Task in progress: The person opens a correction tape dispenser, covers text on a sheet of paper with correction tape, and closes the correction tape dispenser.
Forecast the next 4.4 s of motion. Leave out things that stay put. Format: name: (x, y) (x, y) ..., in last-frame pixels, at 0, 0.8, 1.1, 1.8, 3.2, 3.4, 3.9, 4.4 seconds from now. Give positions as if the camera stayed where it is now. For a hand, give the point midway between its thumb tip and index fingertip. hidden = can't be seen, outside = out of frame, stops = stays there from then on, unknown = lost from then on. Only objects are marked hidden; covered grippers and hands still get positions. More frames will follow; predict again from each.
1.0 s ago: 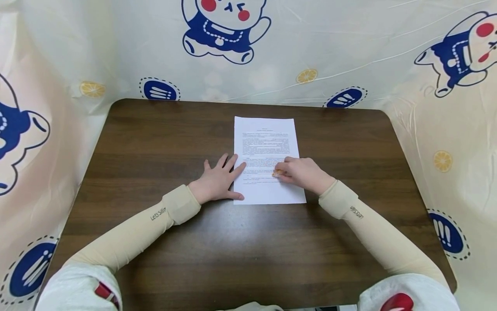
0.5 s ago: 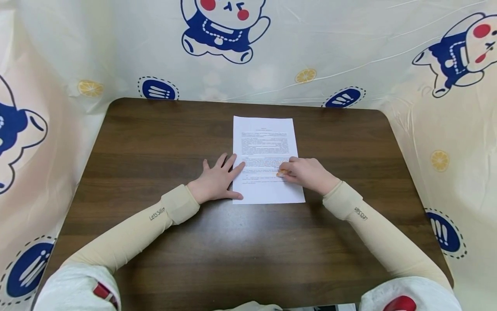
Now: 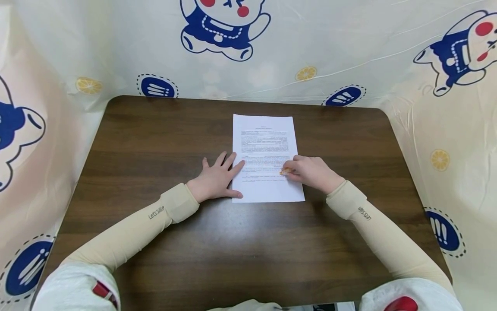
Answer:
orange correction tape dispenser: (287, 171) (291, 170) (292, 170) (300, 168) (290, 179) (286, 181) (274, 188) (267, 187)
right hand: (279, 175) (283, 174) (284, 174) (291, 171) (283, 181) (279, 183) (265, 189) (258, 189)

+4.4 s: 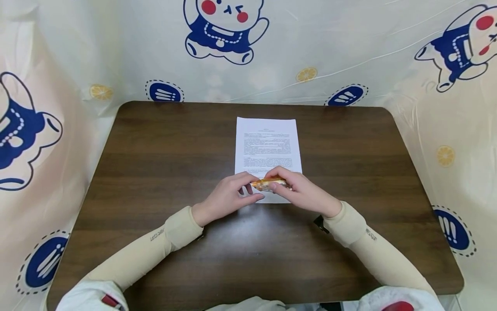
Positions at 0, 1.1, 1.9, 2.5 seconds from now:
orange correction tape dispenser: (268, 184) (270, 181) (265, 186) (315, 153)
left hand: (255, 193) (248, 188) (247, 190) (239, 181)
right hand: (259, 186) (262, 183) (262, 185) (309, 154)

